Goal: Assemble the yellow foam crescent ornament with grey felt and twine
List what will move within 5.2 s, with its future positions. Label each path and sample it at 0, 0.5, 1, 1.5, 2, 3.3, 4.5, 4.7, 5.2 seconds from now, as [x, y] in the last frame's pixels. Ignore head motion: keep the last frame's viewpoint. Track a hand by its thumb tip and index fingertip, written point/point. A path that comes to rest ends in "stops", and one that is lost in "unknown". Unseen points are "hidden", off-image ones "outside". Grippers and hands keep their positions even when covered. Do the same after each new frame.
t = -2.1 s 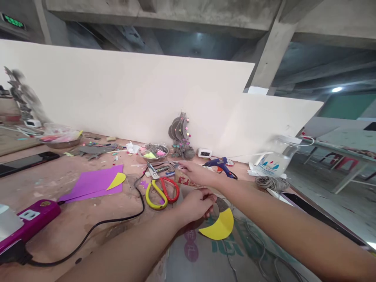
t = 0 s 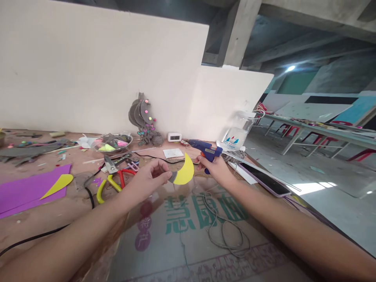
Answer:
yellow foam crescent with grey wrapping: [184, 173] [174, 168] [172, 164] [170, 166] stops
blue hot glue gun: [207, 149] [201, 168] [192, 177] [191, 179] [190, 179] [191, 178] [193, 174] stops
left hand: [172, 171]/[169, 169] [166, 167]/[160, 176] [161, 164]/[157, 173] [161, 165]/[157, 174] [161, 166]/[157, 174] [162, 166]/[157, 174] stops
right hand: [198, 155]/[198, 158] [192, 174]/[190, 172] [186, 185]/[188, 184] [185, 186]/[189, 184] [184, 187]/[191, 186] [184, 185]/[185, 179] [187, 181]/[188, 177] stops

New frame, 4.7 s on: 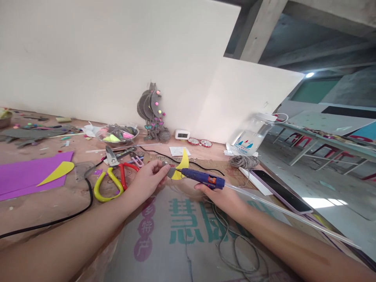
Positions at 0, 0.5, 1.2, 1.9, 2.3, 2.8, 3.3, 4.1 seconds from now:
yellow foam crescent with grey wrapping: [181, 166] [180, 168] [182, 168] [184, 168] [187, 174] [187, 174] [183, 159] [177, 170]
blue hot glue gun: [203, 178] [203, 176] [211, 174] [216, 167] [214, 144] [191, 143] stops
left hand: [172, 166]/[164, 174] [173, 167]/[165, 175] [172, 164]/[166, 172] [172, 165]/[165, 174] [174, 169]/[169, 177] [174, 168]/[170, 176] [174, 164]/[170, 169] [172, 168]/[169, 167]
right hand: [197, 185]/[197, 182] [197, 184]/[199, 182] [203, 179]/[204, 182] [210, 171]/[207, 172] [211, 148]/[209, 150] [189, 147]/[192, 146] [204, 154]/[201, 148] [176, 195]/[178, 195]

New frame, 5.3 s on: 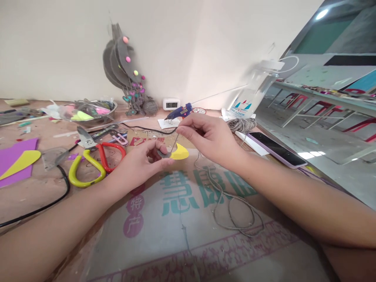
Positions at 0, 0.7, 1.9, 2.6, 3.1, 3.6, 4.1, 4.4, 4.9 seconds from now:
yellow foam crescent with grey wrapping: [179, 153] [179, 159] [172, 145] [174, 135] [176, 133] [179, 128] [180, 130] [176, 132] [172, 138]
left hand: [174, 159]/[165, 155] [164, 153]/[169, 153] [156, 140]/[152, 130] [165, 145]/[153, 150] [147, 128]/[155, 140] [157, 137]/[153, 147] [155, 135]/[154, 145] [153, 133]/[157, 140] [152, 134]/[151, 148]
right hand: [181, 128]/[181, 135] [182, 143]/[182, 146] [192, 113]/[191, 123] [175, 137]/[178, 147] [178, 134]/[181, 144] [181, 131]/[182, 141] [181, 131]/[181, 141] [177, 134]/[180, 144] [188, 126]/[186, 133]

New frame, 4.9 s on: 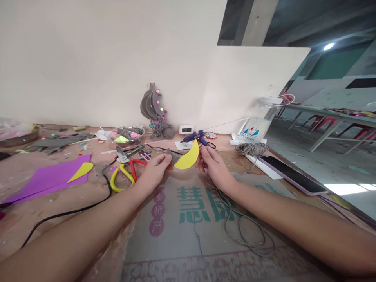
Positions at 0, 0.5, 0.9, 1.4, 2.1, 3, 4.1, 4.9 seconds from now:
yellow foam crescent with grey wrapping: [187, 159] [190, 164] [193, 170] [187, 157] [189, 159] [187, 158] [187, 158] [189, 156]
left hand: [173, 156]/[171, 167] [176, 158]/[172, 168] [180, 160]/[175, 172] [174, 156]/[174, 165] [182, 168]/[181, 169] [185, 168]/[184, 169] [182, 164]/[181, 171] [182, 165]/[179, 172]
right hand: [200, 150]/[198, 155] [189, 166]/[187, 161] [189, 163]/[189, 164] [203, 149]/[197, 154] [192, 159]/[191, 164] [188, 165]/[184, 168] [187, 167]/[187, 173] [189, 163]/[192, 172]

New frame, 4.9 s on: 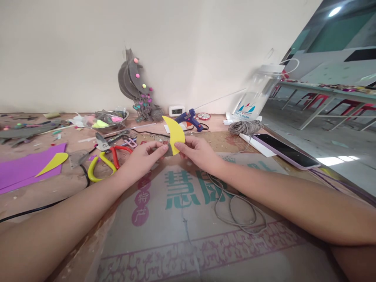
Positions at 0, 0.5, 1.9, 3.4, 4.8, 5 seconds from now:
yellow foam crescent with grey wrapping: [176, 136] [179, 135] [173, 164] [171, 170] [173, 177] [172, 174]
left hand: [168, 147]/[166, 154] [171, 148]/[169, 154] [164, 142]/[162, 152] [170, 151]/[171, 156] [171, 155]/[175, 153] [170, 155]/[174, 156]
right hand: [175, 144]/[180, 153] [172, 152]/[177, 158] [181, 145]/[175, 136] [180, 142]/[179, 150] unknown

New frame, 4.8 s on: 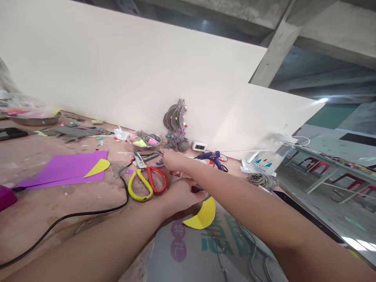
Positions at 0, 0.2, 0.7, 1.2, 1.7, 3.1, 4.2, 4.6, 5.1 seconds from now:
yellow foam crescent with grey wrapping: [205, 215] [204, 212] [204, 202] [203, 198] [202, 203] stops
small dark thread snips: hidden [171, 145] [233, 187] [225, 191] [226, 194] [219, 193] [217, 195] [216, 195] [218, 193]
left hand: [207, 192]/[207, 190] [206, 192]/[205, 193] [206, 181]/[201, 187] [207, 181]/[197, 189] [209, 187]/[199, 193] [210, 189]/[206, 193] stops

